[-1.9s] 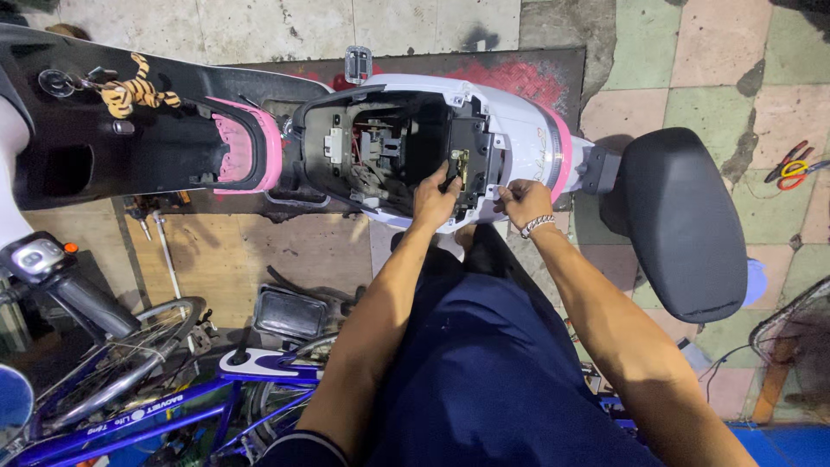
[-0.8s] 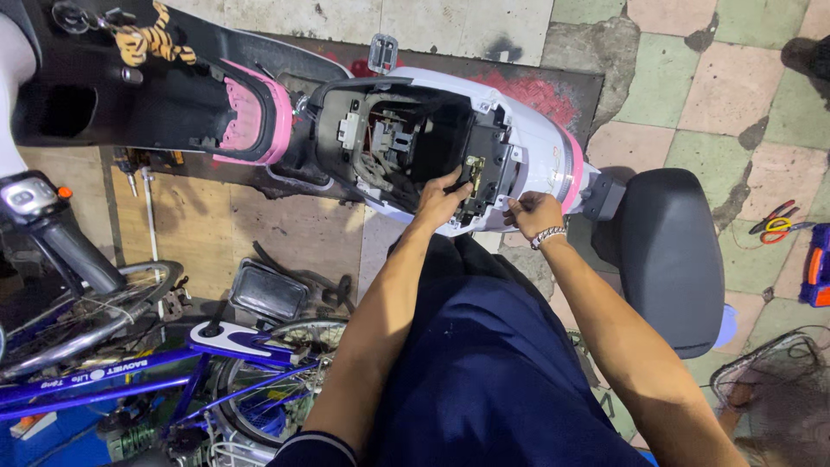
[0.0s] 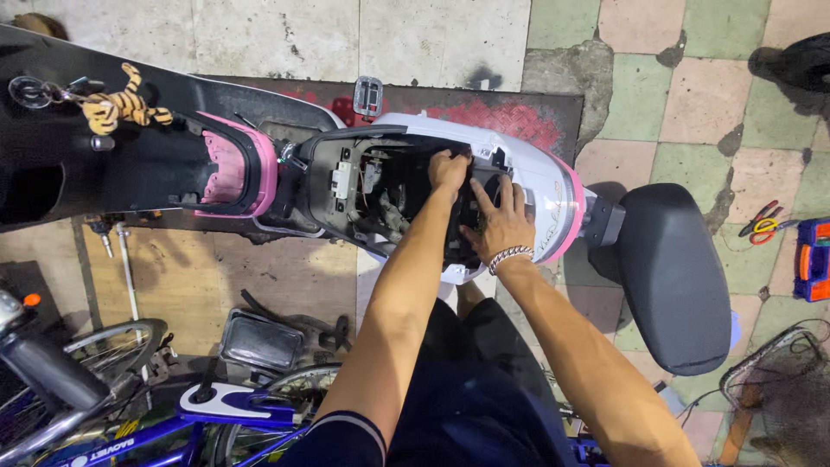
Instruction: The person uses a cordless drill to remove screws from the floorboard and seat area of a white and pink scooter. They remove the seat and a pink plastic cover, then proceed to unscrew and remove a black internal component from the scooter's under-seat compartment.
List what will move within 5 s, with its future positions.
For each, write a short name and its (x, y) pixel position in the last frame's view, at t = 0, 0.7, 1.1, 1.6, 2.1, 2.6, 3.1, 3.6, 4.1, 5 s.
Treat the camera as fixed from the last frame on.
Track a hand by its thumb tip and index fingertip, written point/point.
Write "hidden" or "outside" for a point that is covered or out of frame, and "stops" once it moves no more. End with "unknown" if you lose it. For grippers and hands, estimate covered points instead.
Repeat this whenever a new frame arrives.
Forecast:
pink plastic cover with black trim: (241, 169) (241, 169) (241, 169) (249, 173) (231, 178) (228, 245) (261, 267) (287, 263) (250, 258) (250, 258)
grey cordless drill: (289, 156) (289, 156) (289, 156) (289, 156) (289, 156) (289, 156) (289, 156) (289, 156) (274, 217) (305, 272)
left hand: (469, 153)/(459, 156) (467, 189)/(465, 194) (374, 221)/(371, 216) (295, 224)/(264, 202) (266, 223)/(233, 207) (266, 296)/(242, 295) (295, 293)/(282, 293) (329, 287)/(305, 283) (282, 296)/(277, 291) (305, 227)/(302, 218)
right hand: (463, 233)/(474, 178) (467, 198)/(503, 160) (412, 236)/(433, 190) (319, 252)/(319, 239) (316, 259)/(318, 249) (309, 276)/(297, 265) (318, 301)/(319, 293) (297, 259)/(301, 248) (297, 244)/(313, 240) (340, 317)/(342, 302)

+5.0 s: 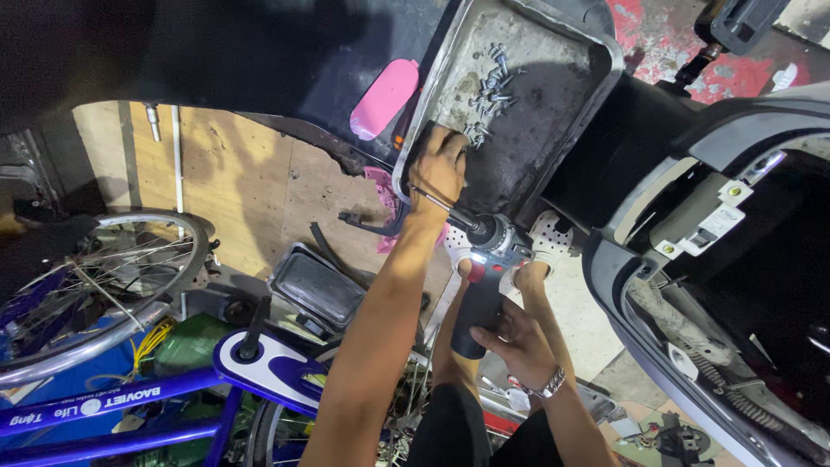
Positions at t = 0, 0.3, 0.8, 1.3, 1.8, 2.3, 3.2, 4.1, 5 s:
grey cordless drill: (488, 275) (488, 272) (493, 259) (484, 245) (483, 237) (481, 221) (523, 123) hidden hidden
handful of silver screws: (490, 96) (490, 96) (490, 96) (473, 84) (451, 78) hidden hidden hidden hidden
left hand: (462, 155)/(465, 138) (453, 140)/(446, 129) (472, 90)/(461, 83) (471, 100)/(463, 82) (445, 58)/(454, 65) (469, 52)/(478, 39) (493, 286)/(480, 268) outside outside
right hand: (475, 334)/(477, 302) (475, 332)/(479, 297) (482, 323)/(486, 297) (475, 309)/(478, 275) (474, 301)/(479, 263) (467, 280)/(478, 244) (484, 238)/(474, 232) outside outside

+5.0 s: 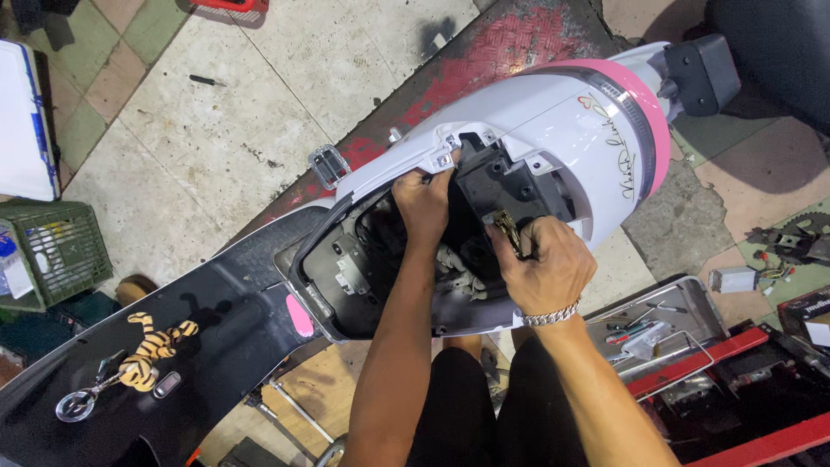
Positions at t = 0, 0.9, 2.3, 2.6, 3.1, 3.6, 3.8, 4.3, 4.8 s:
left hand: (454, 158)/(450, 149) (442, 164)/(459, 142) (462, 157)/(457, 149) (459, 158)/(458, 150) (471, 247)/(466, 225) (532, 319)/(535, 300) (449, 231)/(444, 214) (462, 168)/(446, 159) (461, 154)/(445, 139)
right hand: (494, 229)/(532, 247) (492, 223)/(534, 244) (495, 219)/(536, 244) (495, 216)/(538, 241) (597, 209)/(552, 247) (567, 236)/(503, 261) (531, 229)/(514, 247) (531, 237)/(527, 256) (530, 239)/(530, 257)

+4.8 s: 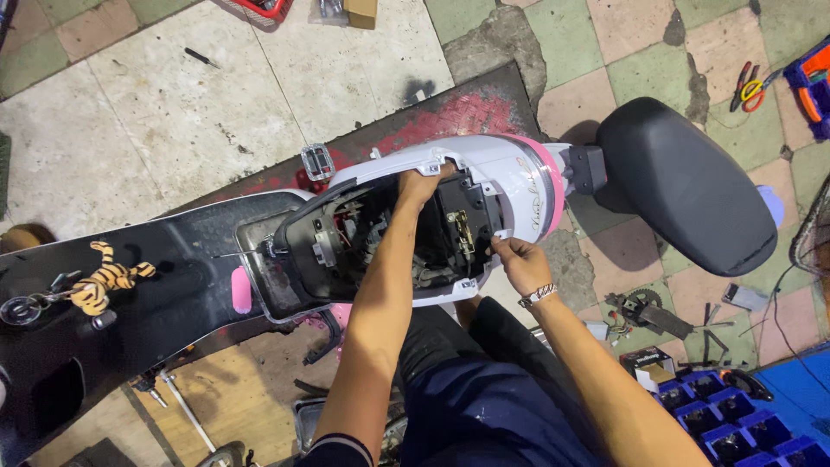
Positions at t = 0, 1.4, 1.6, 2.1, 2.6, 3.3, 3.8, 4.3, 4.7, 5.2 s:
left hand: (453, 169)/(442, 156) (453, 161)/(440, 153) (453, 160)/(443, 151) (479, 314)/(482, 301) (464, 276)/(463, 269) (485, 263)/(477, 263) (472, 257)/(467, 252) (456, 261)/(469, 258) stops
right hand: (495, 240)/(491, 255) (513, 261)/(496, 258) (507, 270)/(494, 265) (486, 299)/(479, 278) (499, 296)/(491, 290) (489, 298)/(486, 301) (481, 247)/(483, 263) (482, 245)/(483, 264) (481, 244)/(482, 262) (490, 251)/(491, 264)

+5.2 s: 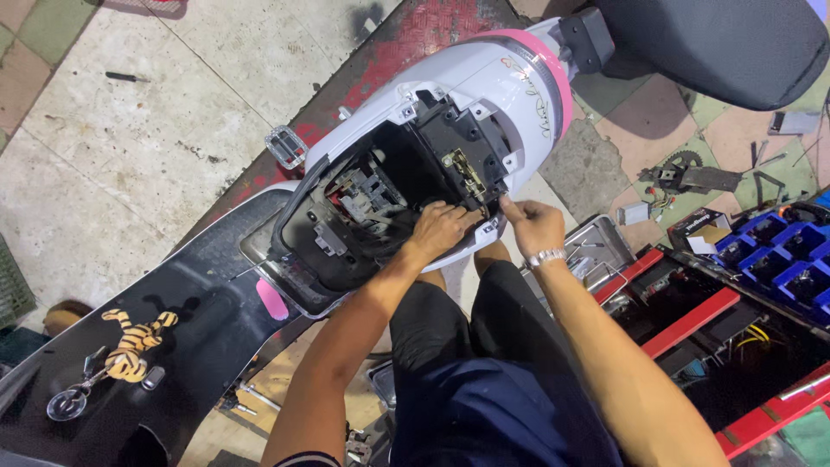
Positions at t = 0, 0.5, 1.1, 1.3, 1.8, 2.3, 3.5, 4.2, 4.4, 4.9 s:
handful of silver screws: hidden hidden (508, 266) (507, 267) (513, 265) (519, 262) (503, 239) hidden hidden hidden
left hand: (465, 223)/(481, 212) (465, 223)/(482, 210) (460, 225)/(484, 207) (460, 221)/(484, 203) (461, 219)/(482, 206) (454, 213)/(461, 205) (454, 207)/(453, 196) (467, 221)/(465, 211) (468, 208)/(478, 197) (470, 207)/(483, 200)
right hand: (503, 201)/(509, 214) (517, 231)/(506, 237) (512, 247)/(504, 243) (508, 248)/(500, 241) (516, 235)/(508, 251) (517, 231)/(506, 232) (515, 226)/(501, 236) (500, 237)/(491, 239) (513, 239)/(506, 238) (489, 269)/(486, 268)

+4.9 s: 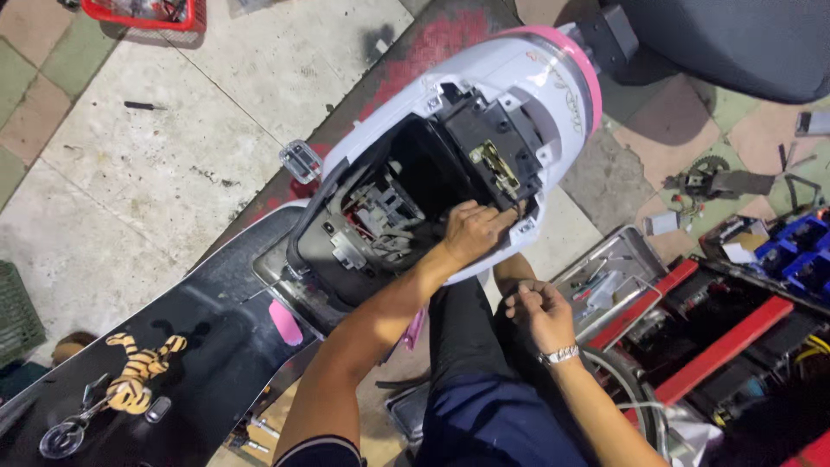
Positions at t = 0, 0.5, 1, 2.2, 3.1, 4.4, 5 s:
handful of silver screws: hidden (599, 281) hidden (500, 387) hidden hidden hidden
left hand: (499, 219)/(514, 211) (548, 258)/(537, 245) (601, 196)/(585, 194) (508, 397)/(495, 401) (616, 372)/(633, 373) (630, 360)/(636, 361) (629, 340)/(629, 336)
right hand: (524, 286)/(519, 285) (607, 265)/(594, 257) (730, 132)/(712, 130) (499, 380)/(485, 373) (585, 348)/(585, 343) (579, 317)/(569, 322) (585, 320)/(569, 320)

